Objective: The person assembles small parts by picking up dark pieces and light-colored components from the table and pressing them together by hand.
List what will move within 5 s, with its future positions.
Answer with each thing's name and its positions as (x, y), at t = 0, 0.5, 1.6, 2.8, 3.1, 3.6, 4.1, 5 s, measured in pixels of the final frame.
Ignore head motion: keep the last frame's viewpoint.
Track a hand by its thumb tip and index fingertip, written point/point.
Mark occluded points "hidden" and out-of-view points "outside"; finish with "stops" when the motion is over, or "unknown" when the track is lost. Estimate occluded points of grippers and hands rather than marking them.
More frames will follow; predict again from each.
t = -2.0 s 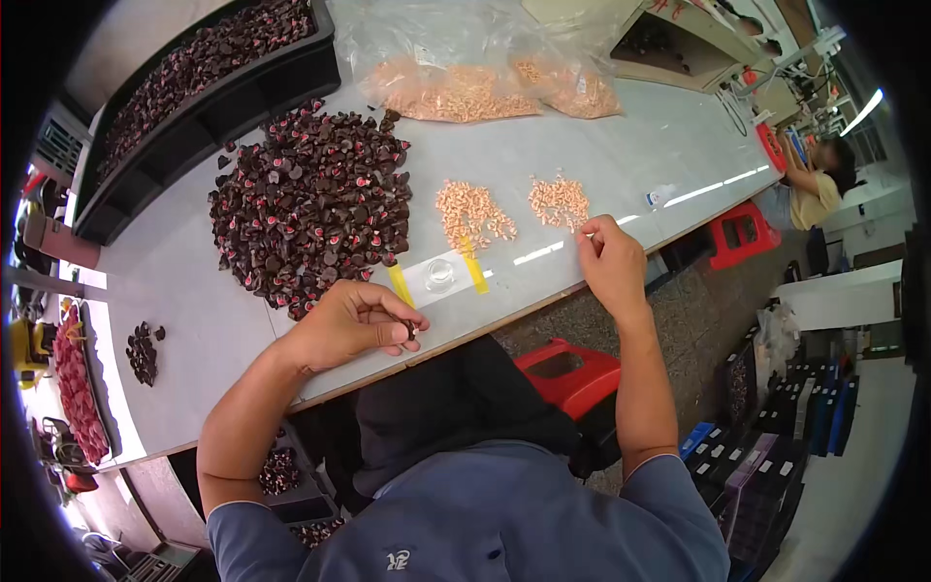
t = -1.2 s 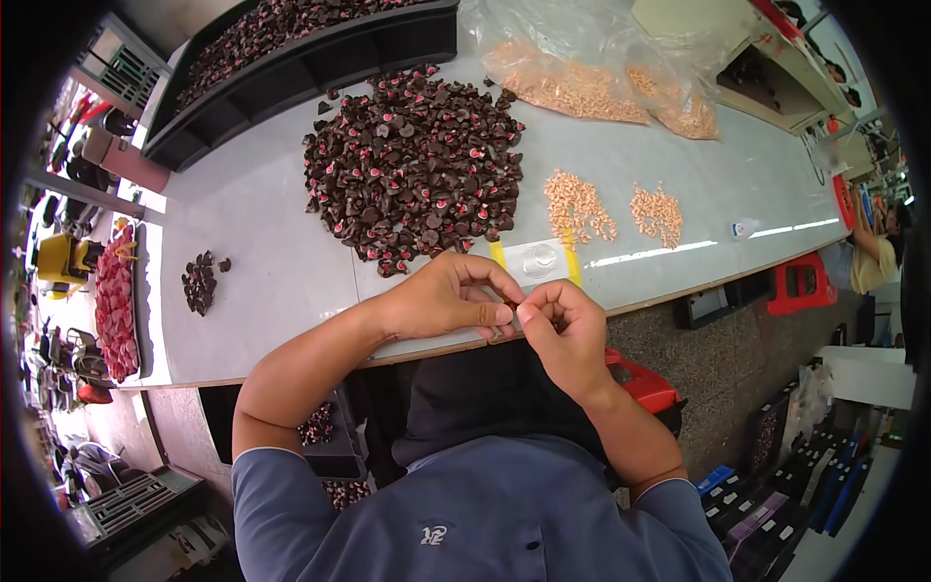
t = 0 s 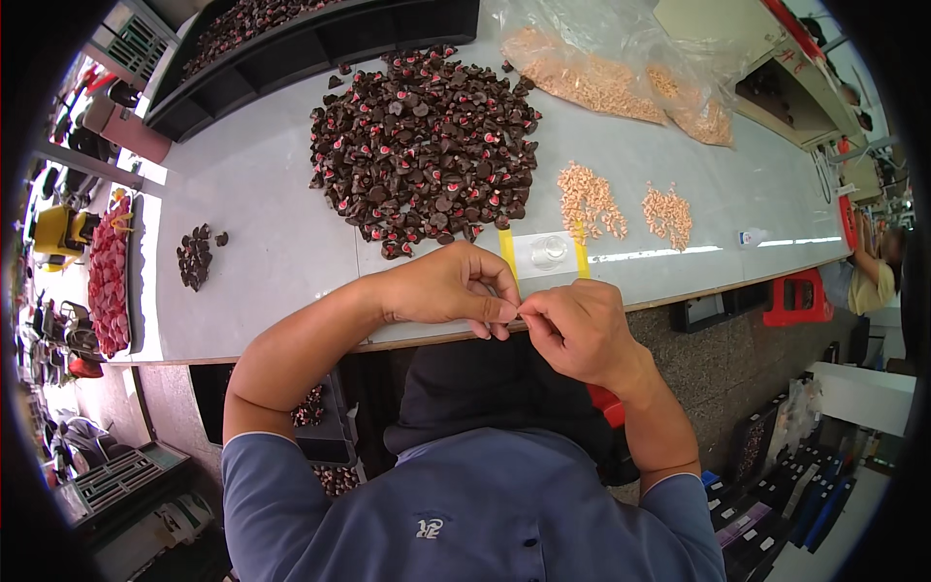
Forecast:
dark brown cone-shaped piece: hidden hidden (526, 287) (508, 288) (494, 252) hidden hidden hidden
tiny peach plastic component: (519, 310) (553, 279) (534, 282) (506, 291) (494, 256) hidden hidden hidden
left hand: (515, 313)/(513, 313) (519, 311)/(524, 306) (520, 283)/(533, 279) (508, 284)/(518, 281) (488, 244)/(510, 228) (228, 215)/(216, 186) (277, 210)/(269, 189) (317, 246)/(322, 222)
right hand: (528, 312)/(540, 313) (567, 283)/(570, 279) (551, 282)/(552, 278) (639, 241)/(646, 242) (634, 240)/(639, 242) (629, 237)/(631, 242) (627, 239)/(630, 244) (611, 240)/(614, 238)

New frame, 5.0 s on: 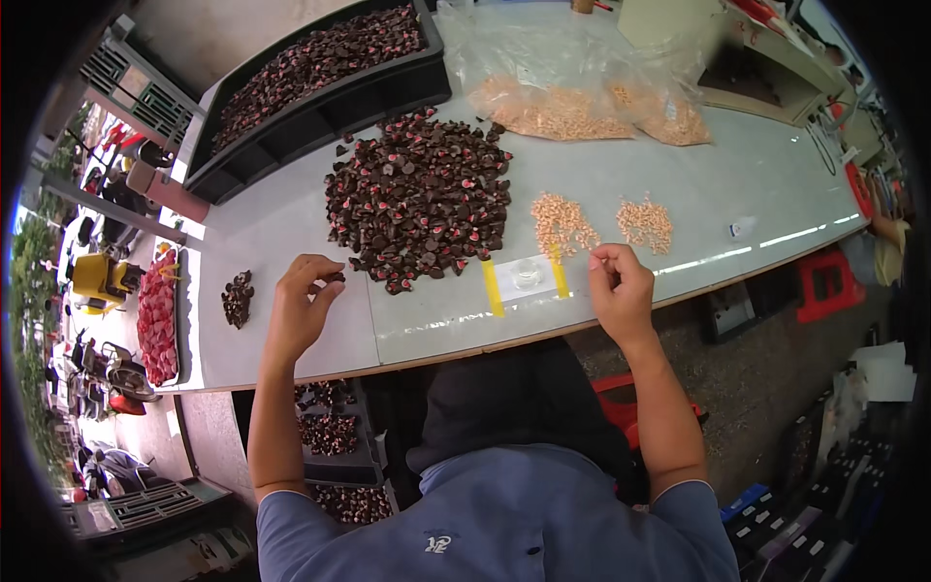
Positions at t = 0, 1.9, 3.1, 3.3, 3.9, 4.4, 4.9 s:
dark brown cone-shaped piece: (335, 278) hidden hidden hidden (511, 317) (513, 316) (511, 307)
tiny peach plastic component: (601, 262) (577, 285) (510, 326) (513, 327) hidden hidden (517, 307)
left hand: (338, 288)/(340, 267) (502, 323)/(512, 320) (506, 333)/(509, 333) (507, 331)/(509, 334) (507, 330)/(518, 321) (506, 316)/(522, 308) (504, 307)/(520, 301)
right hand: (594, 258)/(597, 255) (580, 283)/(584, 279) (522, 329)/(522, 322) (523, 328)/(524, 321) (559, 278)/(559, 276) (560, 275)/(562, 272) (529, 308)/(530, 302)

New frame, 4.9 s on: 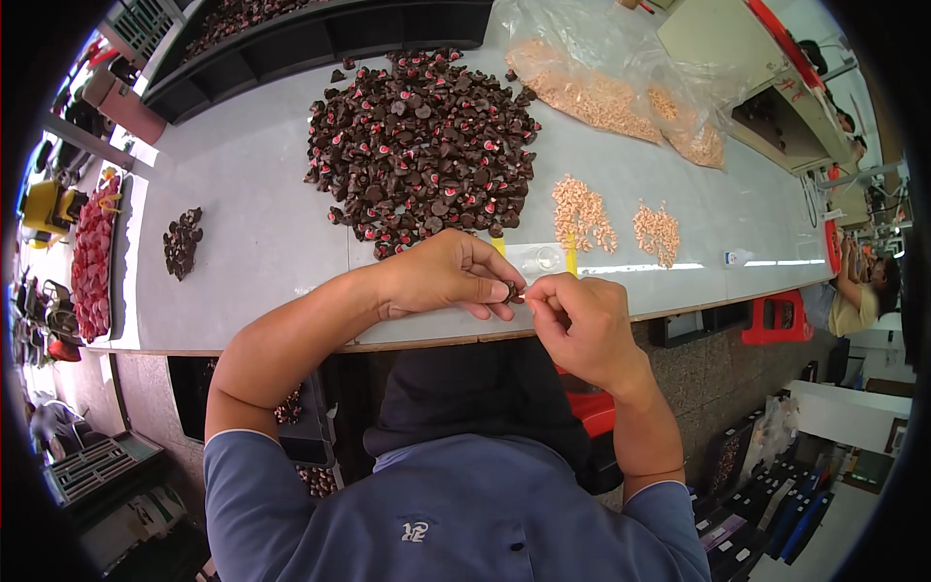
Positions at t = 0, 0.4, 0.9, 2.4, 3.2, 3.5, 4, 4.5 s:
dark brown cone-shaped piece: (512, 292) (507, 291) (509, 296) (509, 302) (484, 332) (487, 330) (510, 314) (512, 299)
tiny peach plastic component: (524, 295) (514, 294) (509, 300) (507, 307) hidden hidden hidden hidden
left hand: (507, 292)/(519, 287) (505, 292)/(515, 286) (505, 297)/(515, 289) (502, 303)/(514, 298) (510, 308)/(507, 311) (512, 308)/(509, 312) (511, 313)/(522, 306) (512, 295)/(523, 293)
right hand: (536, 299)/(541, 294) (526, 297)/(530, 293) (615, 276)/(618, 270) (648, 273)/(651, 275) (522, 310)/(526, 306) (524, 307)/(530, 304) (574, 262)/(578, 264) (568, 265)/(574, 265)

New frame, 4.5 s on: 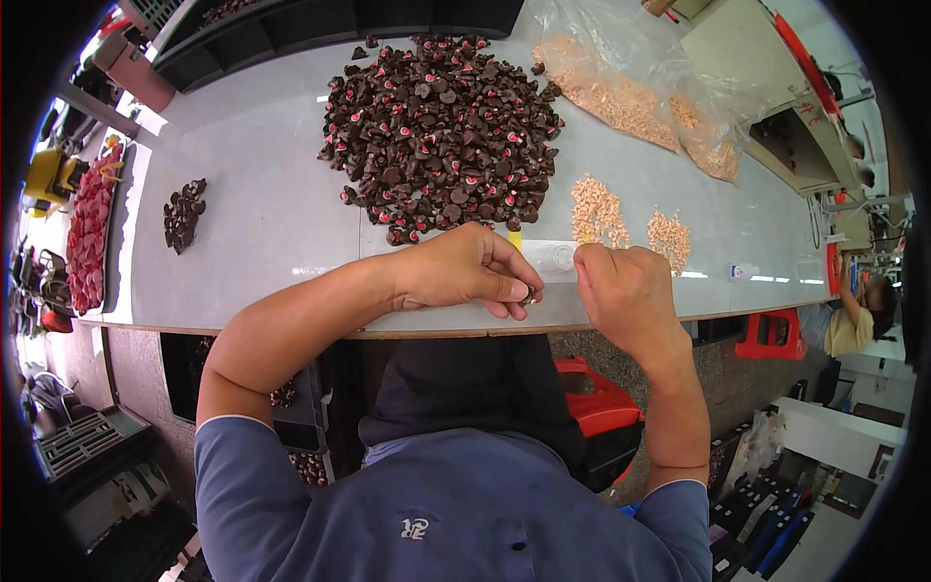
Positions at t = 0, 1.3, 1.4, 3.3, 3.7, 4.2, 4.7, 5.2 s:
dark brown cone-shaped piece: (528, 295) (519, 299) (523, 295) (213, 180) stops
dark brown cone-shaped piece: (348, 194) (348, 194) (348, 194) (332, 207) (330, 202) (416, 250) hidden hidden
tiny peach plastic component: hidden hidden hidden hidden hidden hidden (576, 287) (513, 318)
left hand: (527, 292)/(536, 290) (517, 297)/(526, 297) (518, 295)/(527, 294) (323, 192)/(313, 200) (337, 205)/(328, 194) (407, 259)/(417, 235) (501, 294)/(510, 285) (508, 320)/(510, 316)
right hand: (584, 265)/(590, 266) (532, 288)/(561, 285) (556, 281)/(579, 280) unknown

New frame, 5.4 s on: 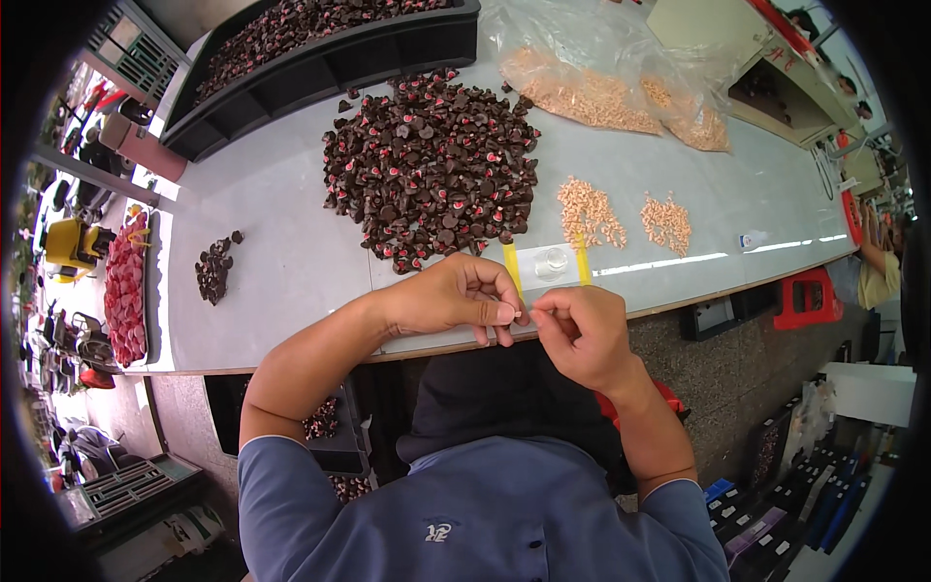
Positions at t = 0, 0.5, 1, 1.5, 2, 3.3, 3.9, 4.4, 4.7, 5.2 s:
dark brown cone-shaped piece: hidden hidden hidden (531, 304) (520, 289) (503, 299) (502, 303) (506, 321) hidden hidden
tiny peach plastic component: (529, 308) (519, 308) (527, 301) (536, 293) (545, 285) (508, 304) (509, 307) hidden hidden hidden
tiny peach plastic component: hidden hidden hidden hidden hidden hidden (679, 258) (595, 286) (515, 311) (515, 313)
left hand: (513, 314)/(512, 315) (517, 309)/(514, 312) (518, 317)/(523, 308) (518, 311)/(531, 300) (516, 295)/(526, 283) (502, 302)/(508, 291) (502, 305)/(508, 294) (512, 313)/(517, 311) stops
right hand: (540, 306)/(547, 302) (530, 312)/(534, 312) (581, 271)/(580, 267) (584, 260)/(592, 260) (562, 282)/(561, 282) (701, 257)/(698, 258) (681, 262)/(686, 263) (559, 311)/(568, 311) (522, 308)/(527, 306) (529, 311)/(533, 307)

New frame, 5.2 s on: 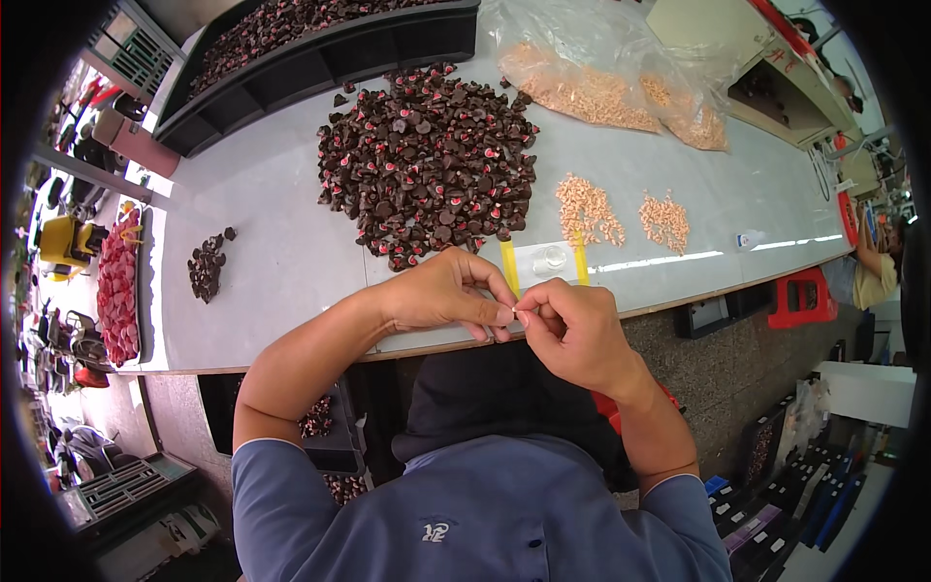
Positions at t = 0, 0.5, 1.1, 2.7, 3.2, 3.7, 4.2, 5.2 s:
dark brown cone-shaped piece: hidden hidden (519, 310) (503, 307) (495, 275) hidden hidden hidden
tiny peach plastic component: (514, 311) (527, 302) hidden (503, 313) (496, 280) hidden hidden hidden
left hand: (511, 315)/(511, 312) (515, 309)/(515, 309) (517, 307)/(529, 301) (508, 302)/(518, 302) (490, 269)/(502, 262) (244, 232)/(230, 206) (331, 213)/(329, 193) (434, 294)/(442, 275)
right hand: (527, 309)/(531, 306) (541, 302)/(543, 299) (580, 260)/(586, 257) (523, 294)/(549, 284) (633, 256)/(634, 254) (624, 258)/(624, 257) (619, 257)/(622, 258) (606, 247)/(611, 244)

